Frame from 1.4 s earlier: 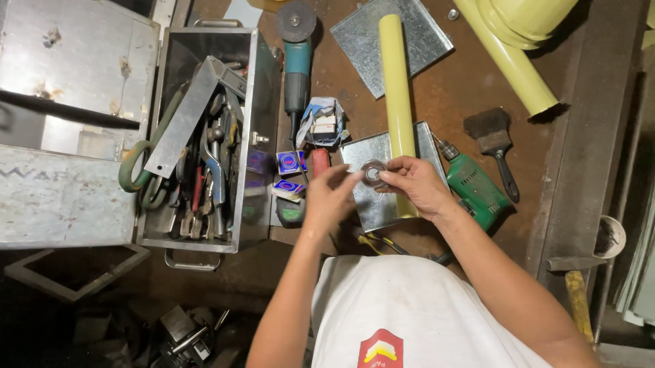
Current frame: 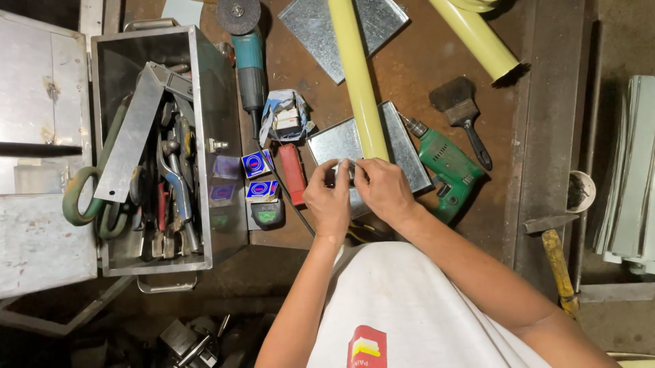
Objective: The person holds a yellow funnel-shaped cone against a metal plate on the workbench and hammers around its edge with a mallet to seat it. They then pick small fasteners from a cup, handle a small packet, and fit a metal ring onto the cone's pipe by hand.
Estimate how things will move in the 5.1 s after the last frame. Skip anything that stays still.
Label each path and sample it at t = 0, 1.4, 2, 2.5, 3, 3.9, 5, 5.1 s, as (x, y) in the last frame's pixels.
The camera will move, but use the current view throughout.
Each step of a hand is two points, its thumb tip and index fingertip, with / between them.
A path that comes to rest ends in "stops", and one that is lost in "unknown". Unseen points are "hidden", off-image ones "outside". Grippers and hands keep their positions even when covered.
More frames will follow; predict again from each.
metal bearing ring: (346, 174) (348, 172) (393, 142) (383, 163) (368, 159) (378, 173) (388, 170) (395, 177)
clear plastic wrapper: (344, 172) (331, 182) (287, 173) (252, 167) stops
left hand: (346, 164)/(338, 162) (321, 176)/(322, 182) (253, 166)/(231, 166) (392, 184)/(378, 143) (352, 153)/(378, 153) (370, 161)/(385, 155) (402, 177)/(395, 153) (409, 189)/(395, 152)
right hand: (359, 172)/(358, 164) (360, 163)/(358, 164) (412, 128)/(396, 140) (400, 158)/(381, 145) (388, 175)/(389, 144) (390, 176)/(391, 147) (402, 178)/(386, 169) (404, 170)/(387, 175)

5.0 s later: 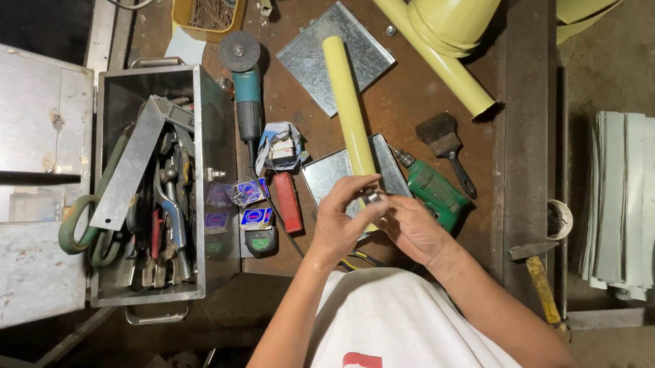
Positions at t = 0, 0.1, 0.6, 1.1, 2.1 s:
metal bearing ring: (372, 196) (379, 203) (385, 197) (387, 202) (385, 209)
left hand: (385, 204)/(378, 181) (392, 215)/(377, 181) (389, 210)/(376, 177) (378, 194)/(383, 188) (394, 227)/(375, 189)
right hand: (386, 204)/(371, 196) (388, 196)/(373, 202) (393, 192)/(380, 174) (394, 195)/(378, 180) (381, 207)/(382, 189)

